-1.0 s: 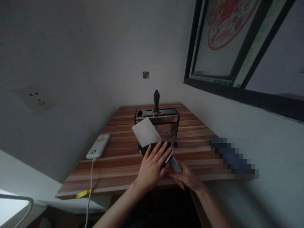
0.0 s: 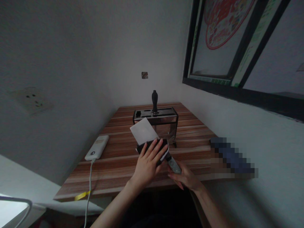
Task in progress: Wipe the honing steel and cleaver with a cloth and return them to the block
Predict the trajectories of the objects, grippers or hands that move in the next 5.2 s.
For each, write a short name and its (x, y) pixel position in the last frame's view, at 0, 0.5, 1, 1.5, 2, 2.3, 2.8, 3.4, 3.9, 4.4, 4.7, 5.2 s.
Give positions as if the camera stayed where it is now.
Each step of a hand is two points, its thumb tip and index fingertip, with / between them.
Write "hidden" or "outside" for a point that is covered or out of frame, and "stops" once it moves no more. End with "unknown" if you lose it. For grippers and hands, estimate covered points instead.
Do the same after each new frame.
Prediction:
black and white cloth: (153, 150) (141, 131) (137, 123) (148, 139) (160, 157) (160, 156) (159, 155) (146, 137) (138, 123) (154, 147) (160, 156) (157, 151)
left hand: (164, 161)/(167, 146) (150, 139)/(153, 127) (146, 129)/(147, 115) (158, 147)/(162, 133) (172, 170)/(175, 154) (172, 169)/(175, 153) (172, 169)/(175, 152) (156, 146)/(159, 131) (148, 128)/(147, 114) (168, 159)/(170, 143) (173, 170)/(176, 154) (169, 162)/(173, 147)

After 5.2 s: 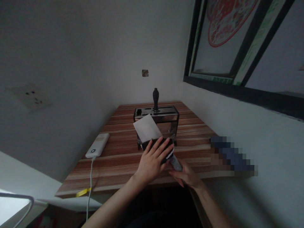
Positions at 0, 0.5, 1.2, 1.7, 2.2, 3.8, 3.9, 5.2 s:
steel cleaver with grey handle: (153, 139) (154, 142) (153, 145) (153, 140) (152, 140) (151, 144) (152, 142) (143, 161)
black and white cloth: (158, 149) (146, 131) (138, 124) (158, 152) (157, 151) (114, 134) (120, 147) (140, 175)
left hand: (169, 160)/(174, 146) (156, 139)/(160, 126) (150, 130)/(151, 117) (171, 166)/(174, 149) (170, 162)/(173, 146) (112, 134)/(114, 126) (111, 146)/(118, 138) (135, 165)/(138, 161)
right hand: (169, 172)/(169, 167) (169, 173)/(170, 169) (169, 174)/(170, 170) (169, 173)/(168, 167) (168, 173)/(170, 168) (169, 174)/(170, 171) (168, 173)/(170, 171) (164, 192)/(163, 176)

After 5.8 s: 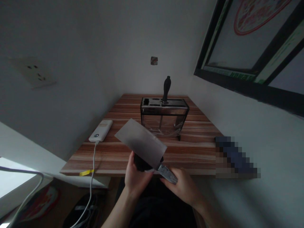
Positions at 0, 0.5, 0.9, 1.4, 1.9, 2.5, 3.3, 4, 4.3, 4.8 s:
steel cleaver with grey handle: (146, 146) (151, 132) (152, 132) (150, 134) (153, 137) (153, 138) (153, 133) (154, 137) stops
black and white cloth: (143, 164) (124, 153) (159, 147) (160, 148) (144, 126) (135, 120) (164, 150) (144, 125) (132, 114) (139, 120)
left hand: (138, 151)/(143, 147) (137, 156)/(136, 139) (170, 159)/(174, 144) (171, 160)/(179, 146) (157, 136)/(159, 119) (151, 126)/(148, 109) (175, 161)/(183, 148) (157, 133)/(160, 118) (146, 119)/(145, 103) (153, 127)/(153, 111)
right hand: (163, 180)/(164, 179) (164, 161)/(165, 162) (165, 162)/(163, 162) (166, 165)/(165, 165) (165, 165)/(166, 168) (165, 165)/(167, 170) (167, 164)/(164, 164) (164, 164)/(167, 168) stops

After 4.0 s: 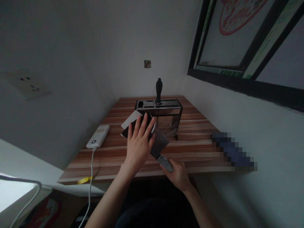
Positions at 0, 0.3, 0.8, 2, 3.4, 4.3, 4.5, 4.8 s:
black and white cloth: (139, 127) (126, 117) (134, 123) (151, 138) (135, 127) (153, 142) (157, 146) (153, 141)
left hand: (153, 134)/(154, 119) (141, 121)/(138, 106) (148, 128)/(147, 113) (163, 147)/(167, 133) (148, 133)/(148, 119) unknown

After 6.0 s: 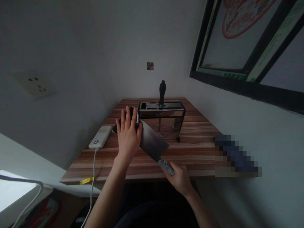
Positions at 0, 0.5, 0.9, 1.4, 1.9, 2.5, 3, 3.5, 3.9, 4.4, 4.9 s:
steel cleaver with grey handle: (151, 141) (151, 140) (150, 137) (150, 137) (151, 138) (154, 138) (153, 137) (154, 134) (154, 133) (154, 136) (154, 137)
black and white cloth: (127, 121) (142, 131) (155, 142) (161, 150) (150, 136) (135, 119) (145, 131) (164, 153) (161, 146) (145, 127) (134, 118)
left hand: (139, 124)/(135, 109) (155, 137)/(154, 122) (166, 152)/(168, 135) (173, 162)/(177, 144) (164, 145)/(165, 128) (148, 124)/(145, 109) (159, 138)/(160, 123) (177, 166)/(182, 150) (174, 157)/(179, 141) (158, 134)/(161, 120) (147, 123)/(147, 108)

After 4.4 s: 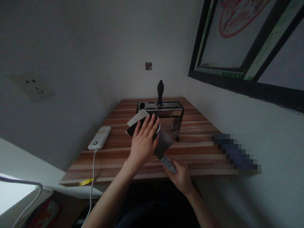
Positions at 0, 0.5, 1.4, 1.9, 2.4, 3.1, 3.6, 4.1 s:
black and white cloth: (144, 127) (132, 119) (156, 142) (162, 152) (154, 140) (129, 118) (134, 124) (157, 143)
left hand: (157, 134)/(159, 120) (146, 123)/(145, 108) (170, 152)/(173, 136) (175, 166)/(180, 150) (168, 150)/(171, 135) (141, 122)/(139, 107) (147, 128)/(144, 112) (170, 152)/(172, 137)

